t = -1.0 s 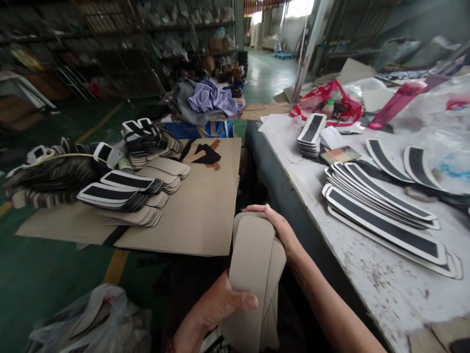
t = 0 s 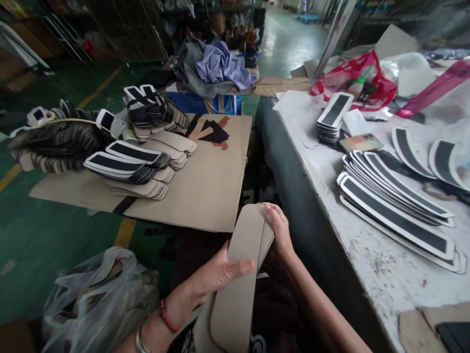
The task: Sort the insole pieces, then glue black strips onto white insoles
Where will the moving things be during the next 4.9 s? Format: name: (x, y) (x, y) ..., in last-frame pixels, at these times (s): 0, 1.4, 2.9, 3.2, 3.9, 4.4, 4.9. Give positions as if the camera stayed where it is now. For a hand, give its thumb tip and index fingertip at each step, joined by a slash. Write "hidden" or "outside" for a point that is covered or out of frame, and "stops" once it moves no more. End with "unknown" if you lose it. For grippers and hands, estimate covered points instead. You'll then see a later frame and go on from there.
stack of beige-backed insoles with black strips: (239, 277) (240, 275) (202, 232) (199, 236) (191, 232) (187, 239) (189, 238)
left hand: (250, 262)/(250, 241) (246, 294)/(247, 258) (215, 256)/(209, 239) (205, 258)/(202, 243) (191, 255)/(186, 244) (172, 257)/(175, 243) (177, 251)/(177, 241)
right hand: (268, 208)/(262, 208) (244, 206)/(236, 201) (220, 239)/(221, 214) (199, 252)/(198, 212) (201, 256)/(202, 248) (199, 262)/(203, 248) (201, 260)/(206, 218)

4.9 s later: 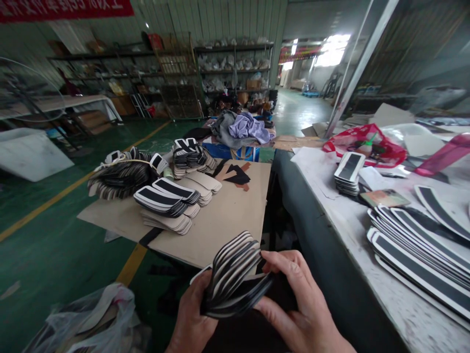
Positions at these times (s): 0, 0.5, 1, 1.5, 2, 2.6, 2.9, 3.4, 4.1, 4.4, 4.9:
stack of beige-backed insoles with black strips: (235, 277) (241, 279) (248, 292) (246, 296) (244, 288) (246, 285) (245, 285) (246, 280) (247, 265) (241, 265) (243, 281)
left hand: (214, 292)/(216, 281) (216, 287)/(223, 269) (213, 291)/(227, 267) (218, 290)/(231, 267) (214, 285)/(229, 265) (214, 283)/(230, 261) (216, 285)/(232, 262) (215, 280)/(231, 260) (231, 287)/(231, 273) (239, 295)/(231, 279) (243, 322)/(235, 289)
right hand: (258, 299)/(263, 258) (263, 300)/(272, 270) (271, 308)/(280, 281) (270, 306)/(277, 275) (269, 299)/(269, 263) (271, 294)/(273, 260) (272, 293)/(275, 260) (271, 293)/(276, 262) (270, 278)/(277, 244) (274, 278)/(272, 249) (264, 276)/(268, 256)

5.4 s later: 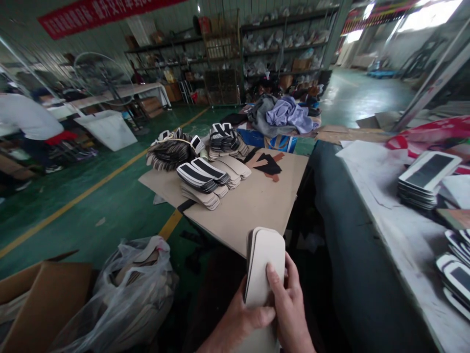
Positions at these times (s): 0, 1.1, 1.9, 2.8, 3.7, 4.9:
stack of beige-backed insoles with black strips: (263, 284) (250, 265) (257, 264) (270, 264) (275, 270) (278, 274)
left hand: (281, 314)/(274, 270) (245, 295)/(238, 270) (229, 282)/(235, 260) (240, 267)/(250, 254) (240, 266)/(253, 250) (239, 265)/(253, 248)
right hand: (273, 267)/(279, 253) (274, 270)/(277, 251) (300, 275)/(291, 243) (307, 288)/(309, 265) (320, 296)/(323, 273) (320, 304)/(323, 255)

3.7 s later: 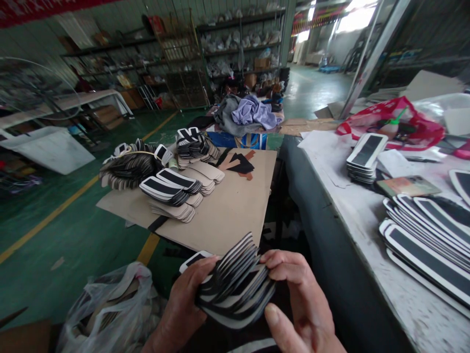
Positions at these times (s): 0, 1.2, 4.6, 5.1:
small stack of insoles with black strips: (441, 222) (441, 222) (446, 218) (463, 220)
right hand: (269, 307)/(271, 280) (271, 314)/(270, 260) (444, 236)/(451, 232) outside/(448, 215)

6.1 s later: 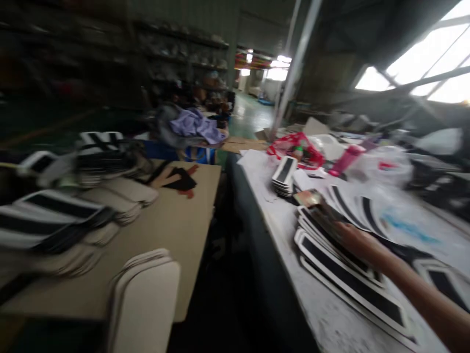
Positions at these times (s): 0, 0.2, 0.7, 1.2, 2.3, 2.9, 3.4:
stack of beige-backed insoles with black strips: hidden outside outside outside outside (122, 242) (127, 189)
small stack of insoles with black strips: (296, 252) (271, 269) outside outside hidden hidden hidden

